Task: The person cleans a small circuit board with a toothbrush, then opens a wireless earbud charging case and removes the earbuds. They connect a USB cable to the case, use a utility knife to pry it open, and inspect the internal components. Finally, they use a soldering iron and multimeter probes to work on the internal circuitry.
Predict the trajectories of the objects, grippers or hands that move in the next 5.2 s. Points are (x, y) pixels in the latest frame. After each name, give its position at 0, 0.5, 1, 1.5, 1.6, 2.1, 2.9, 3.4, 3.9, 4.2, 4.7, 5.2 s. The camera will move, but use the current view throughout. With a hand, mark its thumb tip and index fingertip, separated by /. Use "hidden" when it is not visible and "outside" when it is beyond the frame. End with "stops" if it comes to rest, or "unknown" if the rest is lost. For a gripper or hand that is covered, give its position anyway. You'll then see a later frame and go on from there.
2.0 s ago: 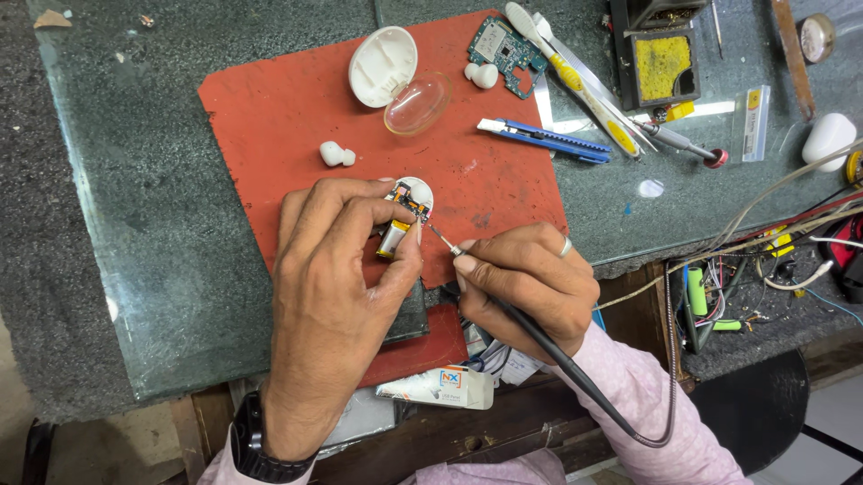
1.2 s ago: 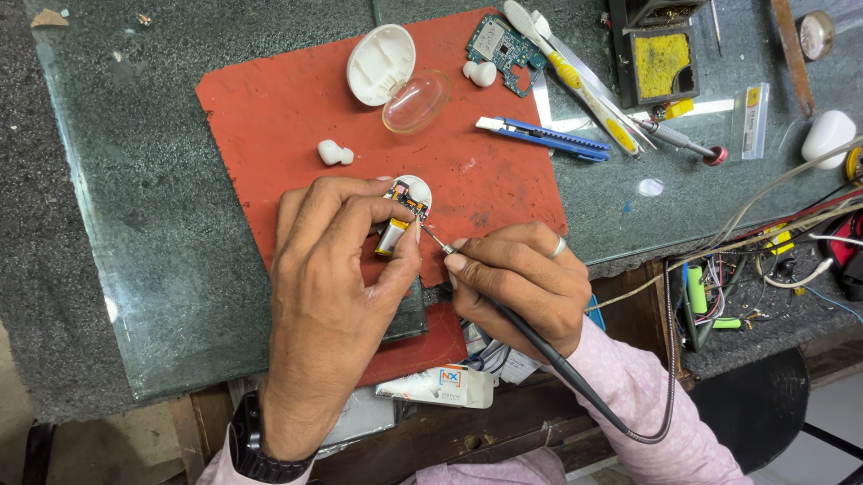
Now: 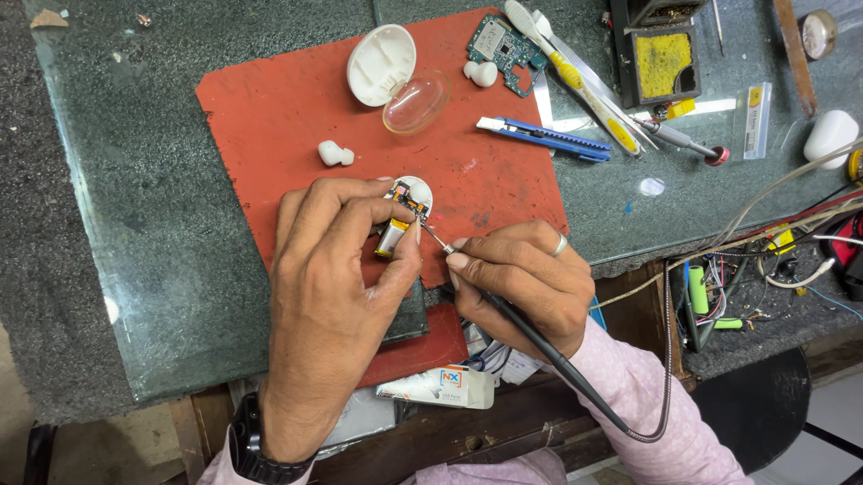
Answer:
black soldering iron: (508, 313) (511, 311) (512, 310) (512, 310) (513, 311) (513, 312) (601, 263) (842, 41) (799, 6) outside stops
small silver and yellow battery: (391, 238) (390, 239) (390, 240) (388, 240) (389, 240) (388, 241) (386, 236) (396, 259) (397, 270) (379, 259) (377, 247) (402, 255)
left hand: (412, 237)/(395, 213) (411, 236)/(397, 216) (408, 238)/(397, 217) (410, 239)/(399, 218) (410, 239)/(399, 218) (408, 238)/(397, 217) (404, 238)/(397, 219) (402, 269)/(402, 251) (404, 282)/(404, 261) (389, 264)/(390, 248) (391, 255)/(389, 230) (416, 264)/(413, 243)
right hand: (455, 266)/(460, 259) (456, 264)/(464, 260) (456, 263)/(464, 258) (456, 264)/(462, 260) (456, 264)/(463, 260) (457, 264)/(466, 259) (552, 222)/(570, 209) (803, 4)/(805, 13) (734, 18)/outside (659, 270)/(634, 252) (725, 324)/(712, 312) outside

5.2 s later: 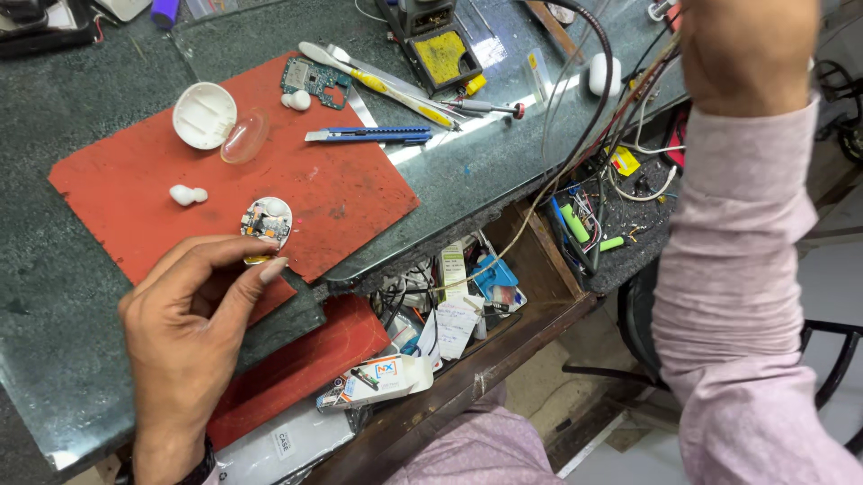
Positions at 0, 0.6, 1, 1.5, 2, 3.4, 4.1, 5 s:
small silver and yellow battery: (258, 259) (263, 252) (264, 252) (246, 226) (243, 248) (216, 252) (228, 264) (205, 261)
white test lead with red probe clip: hidden (564, 240) (481, 369) hidden hidden (298, 256) (281, 173) (300, 210)
white test lead with bare metal clip: hidden hidden hidden hidden (327, 232) (288, 267) (285, 259) (288, 276)
left hand: (274, 263)/(264, 246) (280, 259)/(270, 239) (275, 257)/(267, 237) (252, 234)/(250, 212) (247, 260)/(245, 234) (235, 254)/(236, 231) (248, 256)/(244, 241) (221, 251)/(221, 235)
right hand: outside (583, 228)/(575, 219) (515, 213)/(507, 208) (409, 255)/(401, 256) (332, 234)/(320, 218) (316, 225)/(318, 212) (279, 253)/(278, 234) (337, 210)/(298, 186)

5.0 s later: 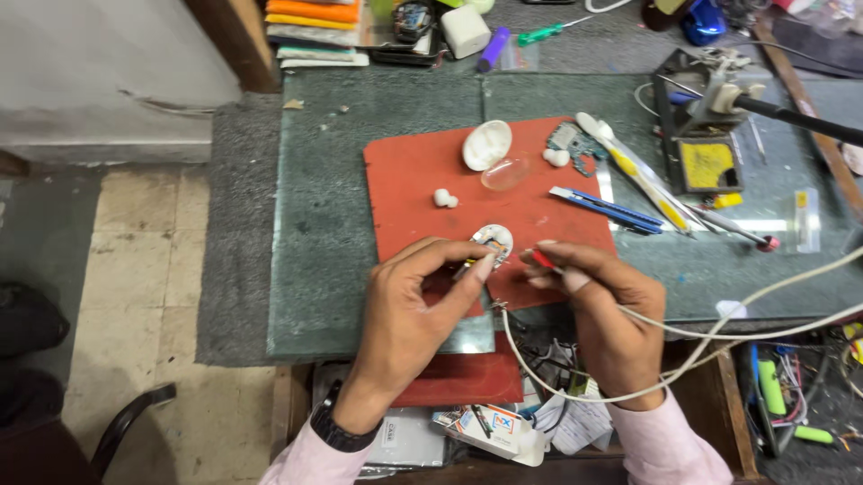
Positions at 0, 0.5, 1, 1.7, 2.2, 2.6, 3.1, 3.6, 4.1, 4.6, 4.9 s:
small silver and yellow battery: (467, 267) (462, 263) (466, 268) (466, 270) (466, 272) (465, 272) (469, 287) (476, 269) (477, 256) (471, 259) (470, 257)
white test lead with red probe clip: (542, 260) (532, 252) (520, 259) (516, 260) (515, 259) (515, 257) (514, 263) (512, 263) (518, 256) (509, 249) (515, 249)
white test lead with bare metal clip: (502, 309) (502, 309) (502, 309) (502, 309) (502, 309) (502, 309) (502, 309) (497, 308) (505, 307) (534, 284) (518, 277)
left hand: (483, 266)/(486, 253) (482, 267)/(484, 253) (487, 268)/(488, 252) (487, 272)/(488, 256) (489, 274)/(490, 257) (489, 274)/(489, 258) (491, 293)/(489, 278) (492, 280)/(500, 275) (493, 266)/(501, 262) (484, 269)/(493, 256) (487, 265)/(494, 256)
right hand: (574, 276)/(550, 242) (539, 266)/(530, 247) (527, 263)/(529, 252) (524, 260)/(532, 252) (522, 260)/(528, 251) (521, 264)/(522, 248) (539, 247)/(526, 254) (522, 301)/(514, 287) (510, 332)/(497, 316) (539, 297)/(524, 275) (529, 291)/(533, 273)

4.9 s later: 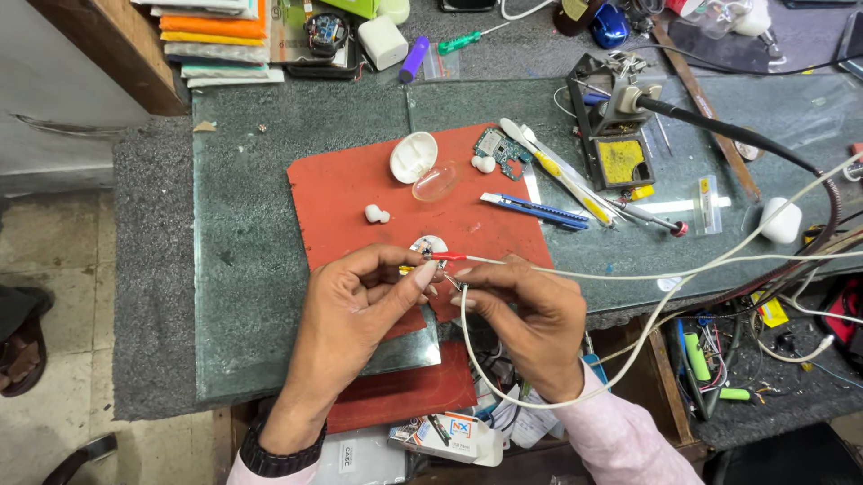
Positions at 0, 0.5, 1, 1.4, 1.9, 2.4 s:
right hand: (467, 296)/(467, 277) (460, 290)/(460, 276) (459, 285)/(453, 274) (458, 286)/(454, 275) (448, 298)/(448, 275) (584, 422)/(568, 390)

